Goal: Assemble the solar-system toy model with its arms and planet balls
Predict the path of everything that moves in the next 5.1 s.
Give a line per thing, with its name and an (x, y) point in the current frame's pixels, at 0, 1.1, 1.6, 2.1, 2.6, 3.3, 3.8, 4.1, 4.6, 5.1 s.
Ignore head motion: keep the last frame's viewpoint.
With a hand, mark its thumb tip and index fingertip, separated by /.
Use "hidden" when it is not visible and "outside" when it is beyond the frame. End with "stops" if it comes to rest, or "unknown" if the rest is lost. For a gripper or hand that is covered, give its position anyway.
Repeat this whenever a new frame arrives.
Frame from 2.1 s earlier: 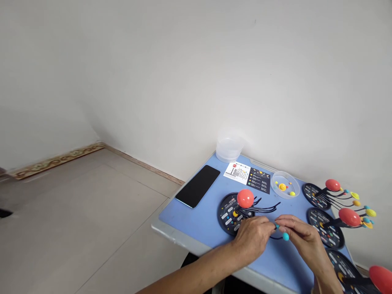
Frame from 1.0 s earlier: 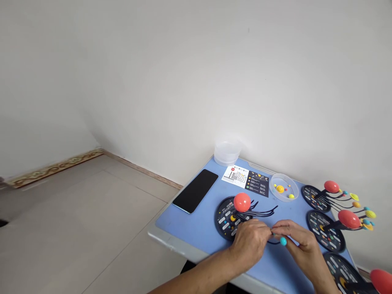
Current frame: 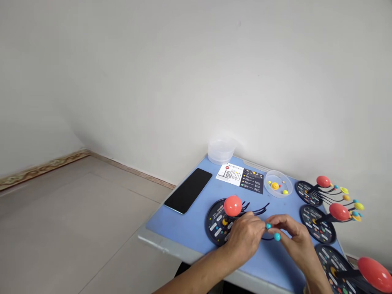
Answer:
left hand: (264, 223)/(263, 240) (262, 225)/(260, 240) (264, 223)/(261, 238) (264, 226)/(263, 234) (263, 224)/(264, 231) (258, 245)/(258, 256) stops
right hand: (271, 229)/(271, 229) (269, 230)/(263, 227) (269, 230)/(264, 225) (279, 219)/(275, 213) (280, 218)/(277, 211) (281, 217)/(278, 212) (281, 218)/(278, 212) (281, 217)/(277, 212) (289, 214)/(280, 212) (299, 221)/(282, 231)

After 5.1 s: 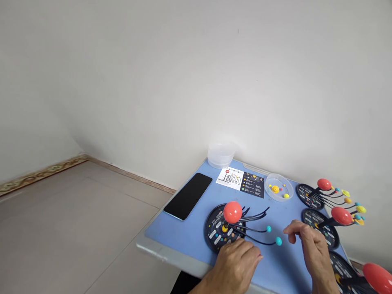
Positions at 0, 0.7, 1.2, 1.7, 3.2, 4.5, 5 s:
right hand: (301, 226)/(283, 237) (296, 230)/(279, 241) (295, 229)/(279, 240) (295, 229)/(279, 239) (288, 228)/(273, 208) (285, 230)/(271, 209) (283, 230)/(271, 208)

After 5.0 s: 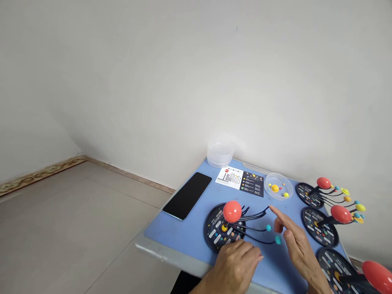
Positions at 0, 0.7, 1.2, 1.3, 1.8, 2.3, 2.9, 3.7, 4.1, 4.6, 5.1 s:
right hand: (283, 228)/(271, 207) (282, 228)/(271, 207) (285, 229)/(272, 208) (285, 229)/(272, 208) (286, 229)/(272, 209) (284, 230)/(271, 208) (283, 231)/(269, 206) (279, 230)/(269, 204) (280, 232)/(268, 205) (286, 229)/(272, 206) (283, 228)/(267, 216)

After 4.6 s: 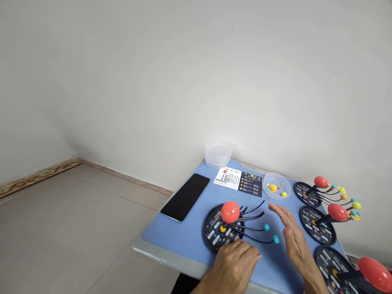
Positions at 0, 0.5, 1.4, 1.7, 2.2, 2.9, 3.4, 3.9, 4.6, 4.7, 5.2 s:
left hand: (257, 254)/(258, 262) (257, 254)/(257, 262) (257, 254)/(258, 263) (257, 255)/(257, 263) (256, 253)/(257, 263) (256, 253)/(260, 258) (257, 252)/(261, 258) (256, 253)/(261, 257) (258, 251)/(263, 256) (259, 252)/(263, 256) (260, 251)/(265, 253)
right hand: (284, 228)/(270, 206) (281, 228)/(265, 216) (280, 228)/(265, 218) (280, 228)/(265, 217) (280, 228)/(265, 215) (279, 225)/(265, 215) (280, 225)/(266, 216) (279, 224)/(265, 215) (281, 217)/(268, 211) (282, 216)/(268, 210) (285, 214)/(269, 211)

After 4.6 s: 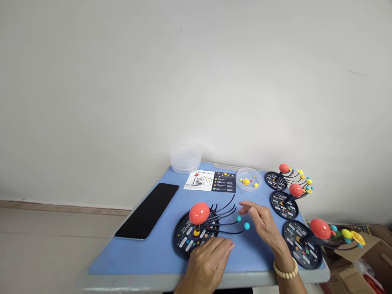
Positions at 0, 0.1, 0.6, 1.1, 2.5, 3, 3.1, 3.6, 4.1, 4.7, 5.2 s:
left hand: (229, 244)/(235, 247) (229, 245)/(235, 247) (230, 243)/(236, 244) (230, 242)/(235, 245) (224, 245)/(228, 250) (223, 245)/(225, 254) unknown
right hand: (249, 207)/(238, 205) (250, 206)/(239, 204) (252, 203)/(239, 204) (252, 202)/(239, 204) (256, 196)/(248, 199) unknown

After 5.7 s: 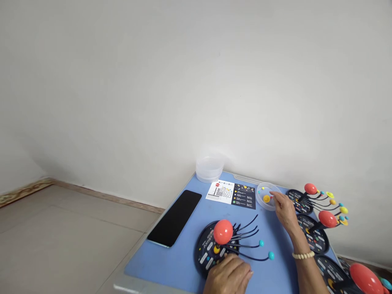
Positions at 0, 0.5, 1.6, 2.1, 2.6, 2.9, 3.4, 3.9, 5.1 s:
yellow-orange ringed planet ball: (266, 198) (268, 201) (266, 198) (275, 192) (269, 222) (264, 228) (263, 229) (261, 231) (267, 226)
left hand: (247, 269)/(250, 279) (247, 269)/(249, 280) (245, 269)/(249, 277) (245, 263)/(252, 264) (251, 237)/(251, 239) (252, 235)/(252, 243) (247, 236)/(253, 243) stops
right hand: (274, 197)/(268, 193) (269, 198)/(264, 198) (266, 199)/(263, 198) (273, 193)/(271, 188) (267, 225)/(264, 217) (264, 233)/(260, 221) (264, 232)/(259, 224) (265, 227)/(258, 221) (270, 221)/(261, 216)

